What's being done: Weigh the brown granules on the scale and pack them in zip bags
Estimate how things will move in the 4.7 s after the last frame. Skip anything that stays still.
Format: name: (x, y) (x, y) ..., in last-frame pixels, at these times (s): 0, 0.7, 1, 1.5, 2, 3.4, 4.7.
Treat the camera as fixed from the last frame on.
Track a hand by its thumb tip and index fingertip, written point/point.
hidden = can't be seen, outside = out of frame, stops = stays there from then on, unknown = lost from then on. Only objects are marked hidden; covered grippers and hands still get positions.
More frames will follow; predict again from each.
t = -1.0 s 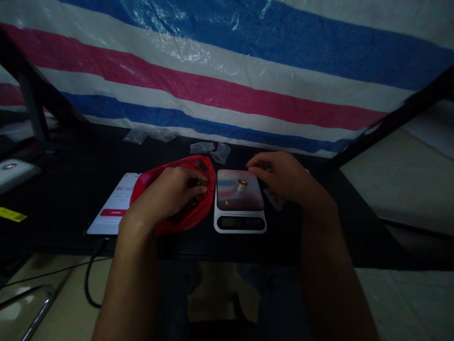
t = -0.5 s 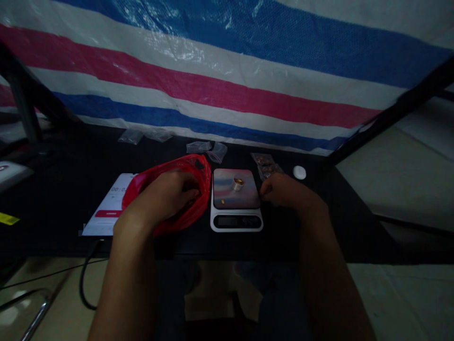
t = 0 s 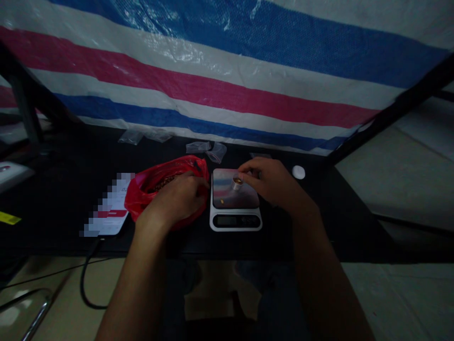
red plastic bag of brown granules: (167, 192) (167, 192) (167, 192) (167, 192) (167, 192) (169, 192) (152, 197)
left hand: (200, 195)/(210, 194) (200, 196)/(207, 196) (201, 191)/(204, 194) (188, 181)/(192, 186) (190, 172)/(189, 184) (165, 192)/(137, 187) (117, 220)/(117, 195)
right hand: (241, 175)/(237, 177) (239, 182)/(236, 187) (234, 176)/(231, 177) (205, 197)/(204, 192) (228, 173)/(226, 176) (216, 176)/(210, 176) (200, 199)/(188, 195)

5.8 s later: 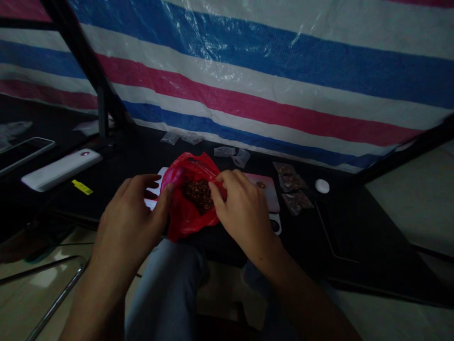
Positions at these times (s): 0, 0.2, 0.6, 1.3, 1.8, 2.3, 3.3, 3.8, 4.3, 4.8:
red plastic bag of brown granules: (192, 195) (199, 199) (202, 199) (202, 198) (203, 202) (206, 202) (202, 206) (196, 206) (201, 204) (207, 202)
left hand: (176, 186)/(164, 181) (184, 183)/(176, 181) (189, 183)/(196, 178) (200, 165)/(203, 169) (205, 174)/(217, 166) unknown
right hand: (215, 182)/(217, 184) (221, 193)/(223, 189) (233, 188)/(226, 181) (204, 212)/(212, 198) (211, 194)/(215, 192) (197, 228)/(216, 203) (193, 226)/(212, 189) (196, 216)/(209, 194) (205, 201)/(203, 199) (215, 193)/(210, 198)

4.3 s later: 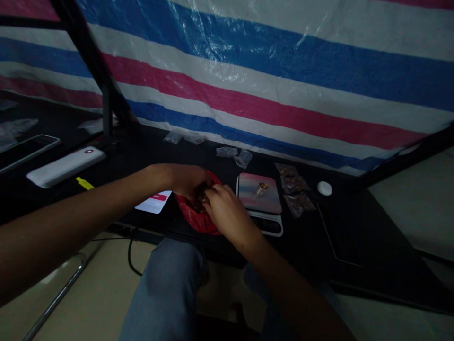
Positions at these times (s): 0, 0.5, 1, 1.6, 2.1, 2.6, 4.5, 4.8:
right hand: (207, 201)/(205, 199) (217, 194)/(211, 198) (253, 175)/(248, 171) (265, 183)/(259, 181) (265, 184)/(259, 181) (268, 184)/(265, 175) unknown

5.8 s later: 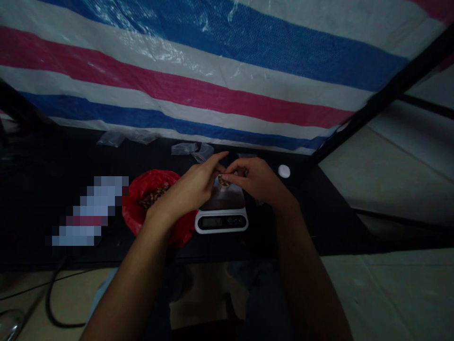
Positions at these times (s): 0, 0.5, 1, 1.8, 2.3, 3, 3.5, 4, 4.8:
small clear zip bag: (204, 152) (204, 152) (204, 152) (204, 152) (203, 153) (206, 151) (204, 177) (203, 177) (191, 167)
left hand: (217, 179)/(230, 154) (215, 174)/(227, 151) (203, 165)/(211, 150) (200, 168)/(209, 159) (193, 156)/(202, 150) (190, 147)/(194, 139) (186, 159)/(192, 151) (186, 163)/(194, 147) (201, 177)/(202, 151)
right hand: (225, 176)/(224, 180) (251, 225)/(251, 230) (244, 215)/(239, 219) (227, 182)/(223, 180) (243, 169)/(237, 172) (228, 173)/(223, 143) (202, 190)/(201, 168) (189, 193)/(184, 148) (214, 174)/(207, 169)

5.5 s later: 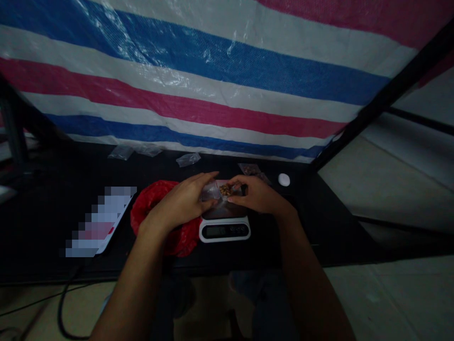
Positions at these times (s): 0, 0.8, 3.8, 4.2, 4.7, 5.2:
small clear measuring cup: (229, 191) (221, 181) hidden (220, 200) stops
small clear zip bag: (211, 193) (208, 190) (224, 172) stops
left hand: (214, 199)/(218, 172) (220, 195)/(220, 163) (174, 213)/(184, 206) (167, 222)/(184, 201) (167, 211)/(176, 210) (164, 208)/(173, 210)
right hand: (229, 199)/(224, 188) (226, 185)/(215, 169) (188, 195)/(183, 199) (173, 219)/(173, 210) (177, 210)/(173, 213) (183, 200)/(175, 205)

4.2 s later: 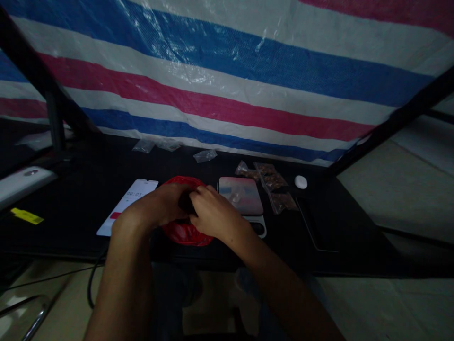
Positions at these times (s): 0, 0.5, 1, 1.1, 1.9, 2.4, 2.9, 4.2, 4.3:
left hand: (186, 214)/(201, 195) (186, 203)/(193, 203) (184, 201)/(191, 203) (184, 200)/(191, 202) (197, 197)/(205, 201) (233, 184)/(240, 188) (238, 190)/(248, 186) (245, 192)/(258, 179) (247, 190)/(259, 179)
right hand: (191, 212)/(191, 204) (196, 203)/(192, 206) (203, 194)/(194, 198) (212, 187)/(202, 191) (239, 189)/(232, 184) (248, 176)/(242, 174) (251, 176)/(243, 176) (253, 187)/(249, 188) (254, 186)/(249, 188)

